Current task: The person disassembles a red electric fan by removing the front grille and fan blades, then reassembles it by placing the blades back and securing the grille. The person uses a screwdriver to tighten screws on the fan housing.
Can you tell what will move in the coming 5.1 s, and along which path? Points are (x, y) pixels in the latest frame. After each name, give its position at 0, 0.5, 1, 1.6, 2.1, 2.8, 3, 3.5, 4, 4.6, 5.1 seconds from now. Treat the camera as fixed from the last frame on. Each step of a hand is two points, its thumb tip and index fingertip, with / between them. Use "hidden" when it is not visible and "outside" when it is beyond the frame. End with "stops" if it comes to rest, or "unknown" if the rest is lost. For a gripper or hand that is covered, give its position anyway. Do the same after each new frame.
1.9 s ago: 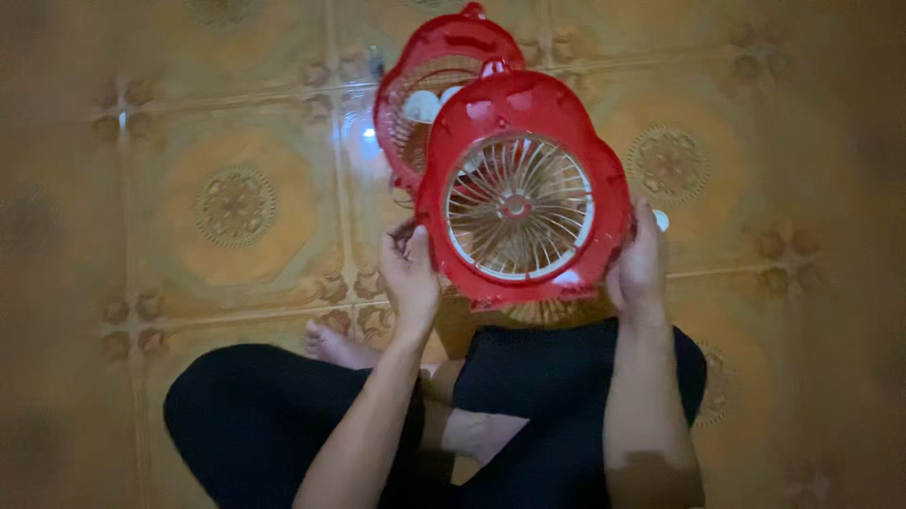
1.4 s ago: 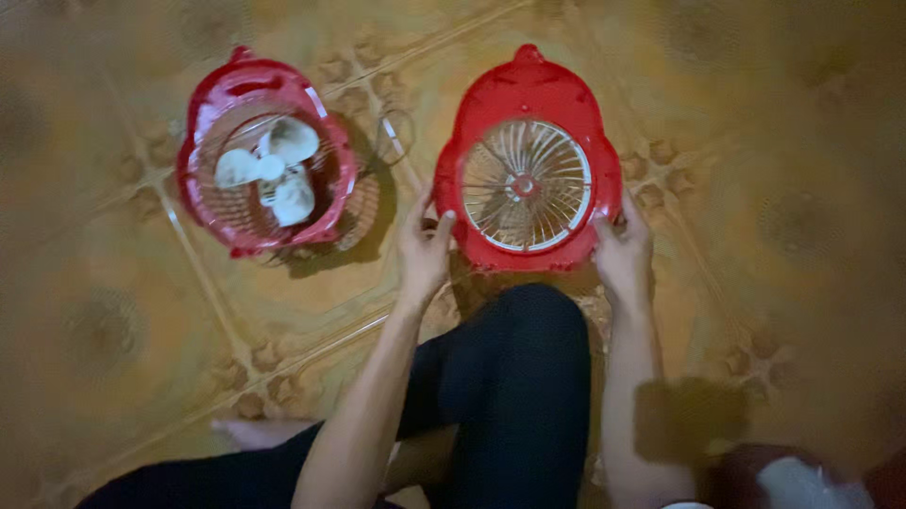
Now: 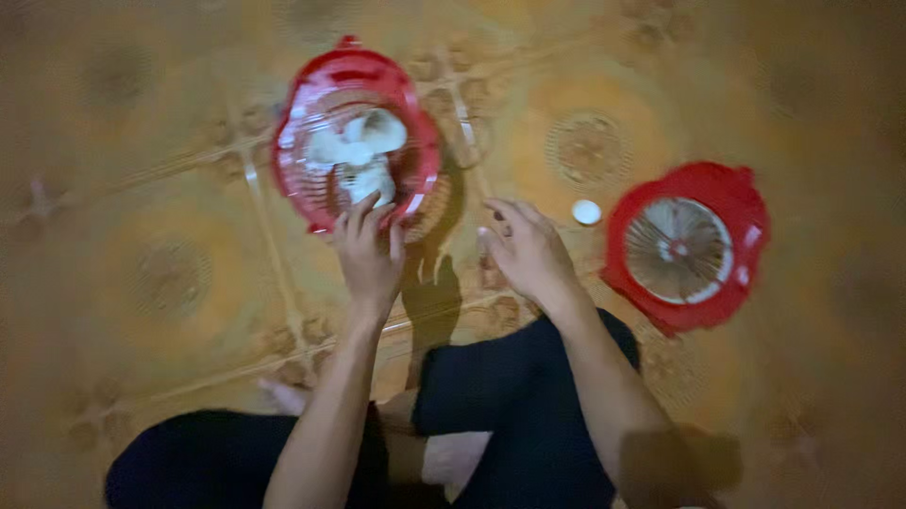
red fan rear housing with motor and cord: (355, 141) (363, 155) (370, 198) (380, 259) (384, 268) (371, 263) (375, 265) (387, 265) (381, 269) (377, 269) (372, 270)
white three-blade fan propeller: (358, 153) (368, 166) (375, 208) (387, 272) (391, 284) (381, 282) (385, 283) (396, 283) (389, 285) (385, 285) (380, 286)
left hand: (396, 226)/(387, 207) (354, 238)/(340, 221) (367, 274)/(356, 268) (396, 325)/(389, 326) (363, 287)/(342, 280) (377, 303)/(356, 282) (387, 296)/(369, 285) (393, 294)/(384, 284) (402, 292)/(385, 282) (397, 293)/(381, 284) (388, 293)/(376, 294)
right hand: (484, 231)/(489, 201) (407, 232)/(412, 221) (421, 266)/(432, 263) (444, 309)/(457, 302) (412, 285)/(416, 274) (413, 281)/(416, 267) (410, 281)/(407, 263) (407, 293)/(393, 267) (401, 299)/(388, 287) (404, 306)/(382, 283) (392, 294)/(382, 270)

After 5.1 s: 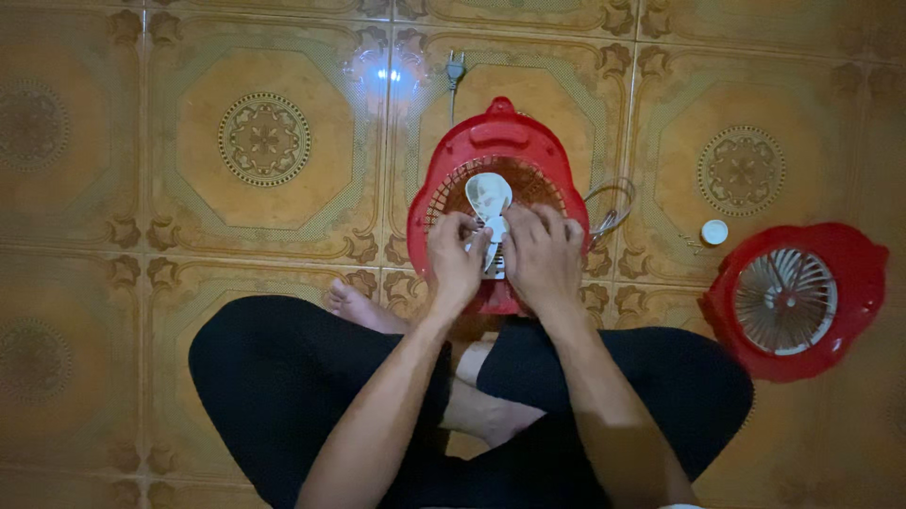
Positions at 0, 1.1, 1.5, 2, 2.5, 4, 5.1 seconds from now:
red fan rear housing with motor and cord: (497, 206) (501, 210) (507, 211) (512, 212) (510, 212) (488, 185) (439, 181)
white three-blade fan propeller: (495, 226) (502, 230) (504, 232) (505, 233) (505, 233) (488, 197) (486, 210)
left hand: (487, 232)/(473, 227) (493, 232)/(485, 221) (494, 238)/(468, 210) (496, 234)/(458, 186) (495, 234)/(456, 185) (407, 208)/(398, 187) (787, 333)/(839, 290)
right hand: (504, 240)/(506, 210) (507, 229)/(514, 229) (509, 234)/(517, 237) (508, 233)/(519, 237) (507, 234)/(519, 228) (553, 203)/(576, 172) (794, 325)/(860, 326)

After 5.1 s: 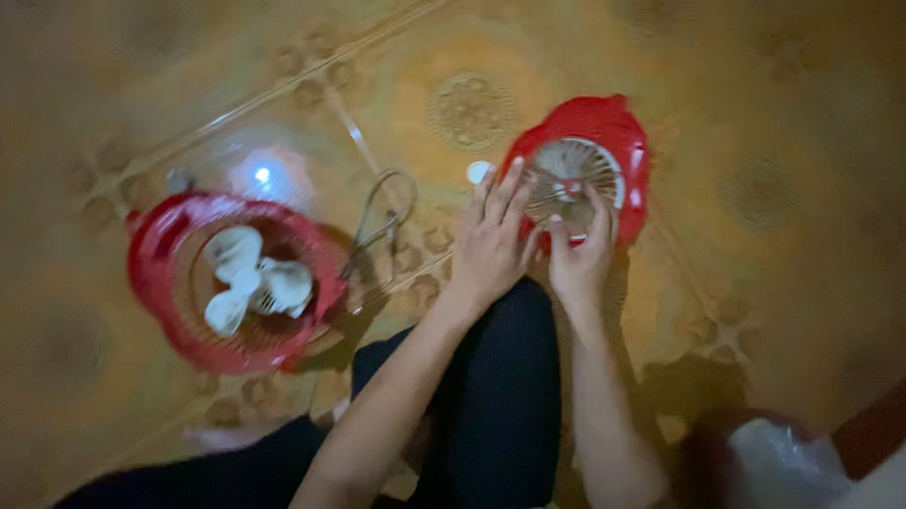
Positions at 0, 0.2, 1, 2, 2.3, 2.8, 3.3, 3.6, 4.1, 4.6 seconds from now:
red bird-face fan front cover with white grille: (576, 177) (580, 178) (598, 183) (305, 209) (283, 237) (289, 270) stops
left hand: (537, 234)/(528, 182) (555, 233)/(571, 184) (589, 273)/(600, 222) (262, 310)/(242, 280) (238, 338)/(235, 316) (274, 355)/(236, 352) (268, 349)/(230, 346) (274, 348)/(242, 343) (269, 347)/(237, 342) (262, 347)/(233, 347)
right hand: (558, 220)/(594, 188) (597, 235)/(646, 218) (617, 255)/(640, 244) (388, 240)/(401, 197) (357, 233)/(363, 196) (348, 262)/(351, 220) (344, 266)/(344, 225) (341, 263)/(344, 228) (341, 264)/(337, 228) (341, 265)/(342, 222)

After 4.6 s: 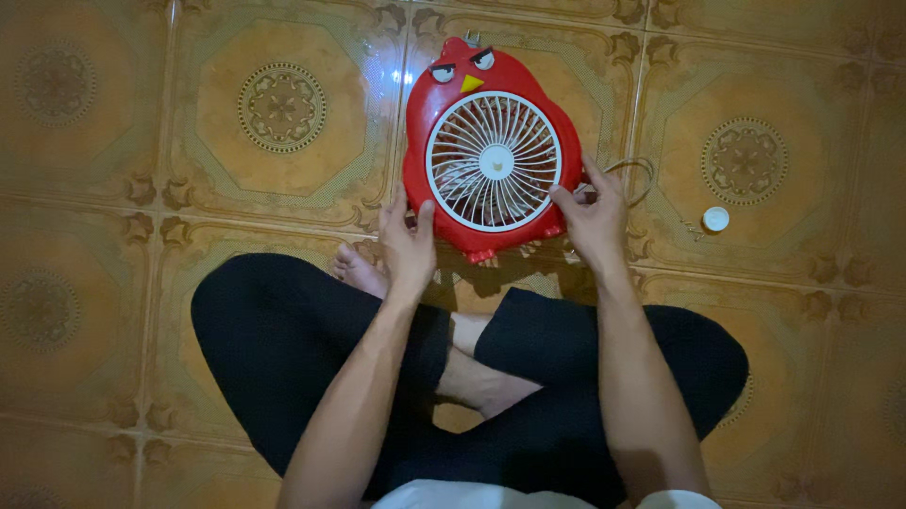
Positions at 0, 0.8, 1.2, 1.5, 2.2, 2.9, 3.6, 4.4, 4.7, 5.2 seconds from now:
red bird-face fan front cover with white grille: (493, 150) (496, 149) (494, 148) (493, 146) (495, 152) (491, 157) (492, 149) (507, 145) (523, 145) (524, 147)
red fan rear housing with motor and cord: hidden hidden hidden hidden hidden (490, 170) (490, 163) (506, 165) (522, 159) (522, 161)
left hand: (431, 204)/(400, 181) (430, 199)/(406, 179) (429, 200)/(400, 175) (431, 195)/(398, 170) (444, 207)/(410, 186) (473, 221)/(445, 210) (477, 216)/(463, 228) (434, 199)/(440, 213) (459, 215)/(464, 221) (434, 204)/(448, 210)
right hand: (553, 189)/(584, 152) (564, 188)/(584, 167) (563, 188)/(587, 167) (565, 189)/(580, 168) (555, 192)/(573, 166) (525, 226)/(549, 200) (526, 220)/(538, 203) (553, 208)/(564, 192) (515, 225)/(503, 226) (512, 232)/(499, 234)

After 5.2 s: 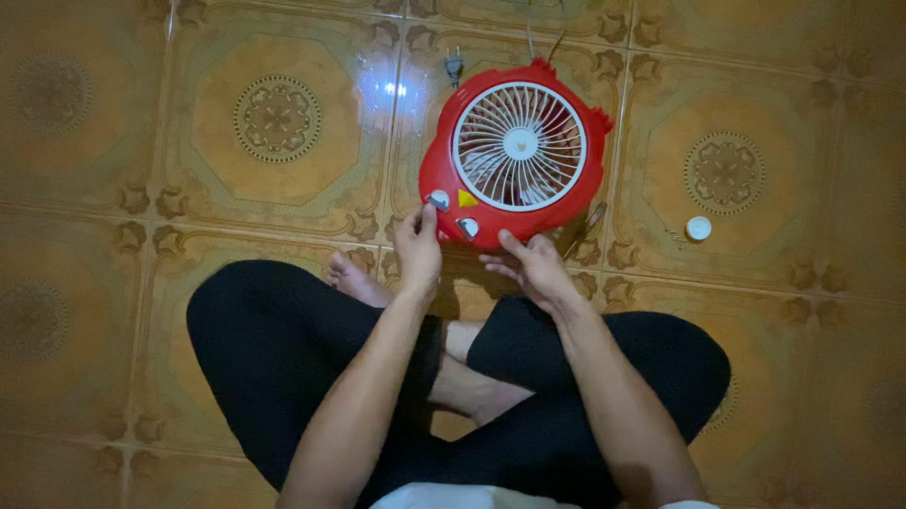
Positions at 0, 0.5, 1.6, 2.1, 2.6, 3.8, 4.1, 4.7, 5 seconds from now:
red bird-face fan front cover with white grille: (515, 151) (518, 155) (486, 158) (490, 178) (491, 181) (492, 180) (489, 170) (488, 174) (471, 167)
red fan rear housing with motor and cord: (515, 164) (518, 165) (486, 167) (490, 185) (492, 188) (492, 187) (489, 179) (495, 209) (494, 220)
left hand: (428, 206)/(440, 212) (458, 235)/(462, 234) (435, 209)/(433, 217) (408, 205)/(421, 208) (416, 204)/(420, 211) (424, 237)/(418, 184) (442, 231)/(466, 190) (475, 250)/(487, 205) (453, 220)/(447, 179)
right hand: (504, 233)/(491, 235) (519, 218)/(517, 205) (518, 206)/(556, 165) (445, 265)/(437, 222) (453, 269)/(444, 225) (574, 192)/(583, 173) (570, 184)/(575, 162) (583, 187)/(580, 164) (552, 193)/(555, 165)

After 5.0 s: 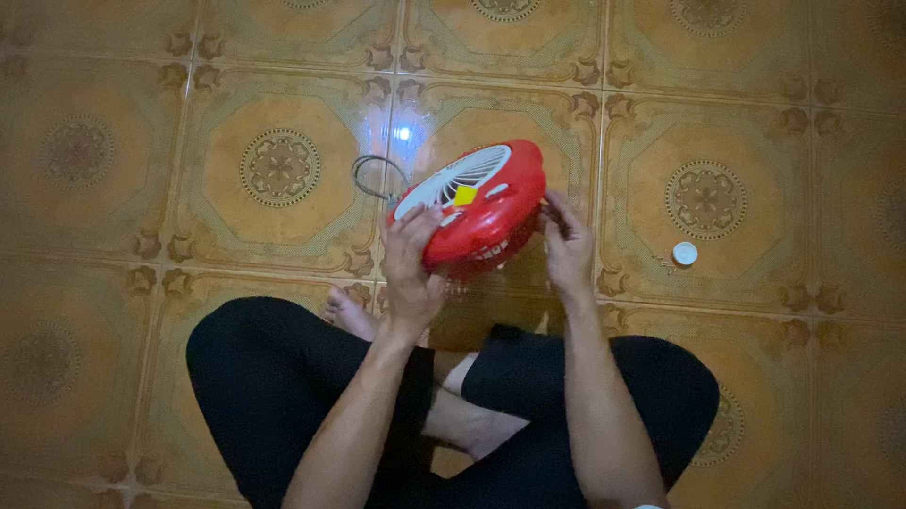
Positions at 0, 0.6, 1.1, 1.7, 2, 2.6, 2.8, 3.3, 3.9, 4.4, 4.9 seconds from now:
red bird-face fan front cover with white grille: (464, 198) (415, 167) (401, 145) (447, 268) (453, 270) (453, 265) (451, 266) (452, 269) (452, 265) (455, 256) (452, 240)
red fan rear housing with motor and cord: (490, 247) (468, 201) (452, 202) (453, 206) (453, 204) (451, 194) (450, 196) (452, 198) (451, 181) (458, 173) (457, 158)
white three-blade fan propeller: hidden (458, 215) (447, 205) (456, 207) (457, 205) (456, 194) (454, 195) (454, 200) (448, 187) (453, 180) (453, 164)
left hand: (448, 251)/(439, 213) (397, 236)/(374, 219) (385, 228)/(383, 223) (386, 219)/(387, 213) (386, 223)/(379, 230) (397, 221)/(389, 221) (390, 221)/(389, 216) (400, 228)/(375, 218) (406, 237)/(400, 239) (400, 226)/(392, 213) (403, 205)/(391, 196)
right hand: (547, 217)/(548, 190) (538, 214)/(525, 198) (544, 213)/(537, 197) (559, 205)/(540, 197) (546, 215)/(545, 209) (530, 226)/(520, 221) (543, 226)/(539, 207) (532, 217)/(542, 193) (517, 227)/(523, 226) (514, 234)/(522, 238) (514, 223)/(517, 225)

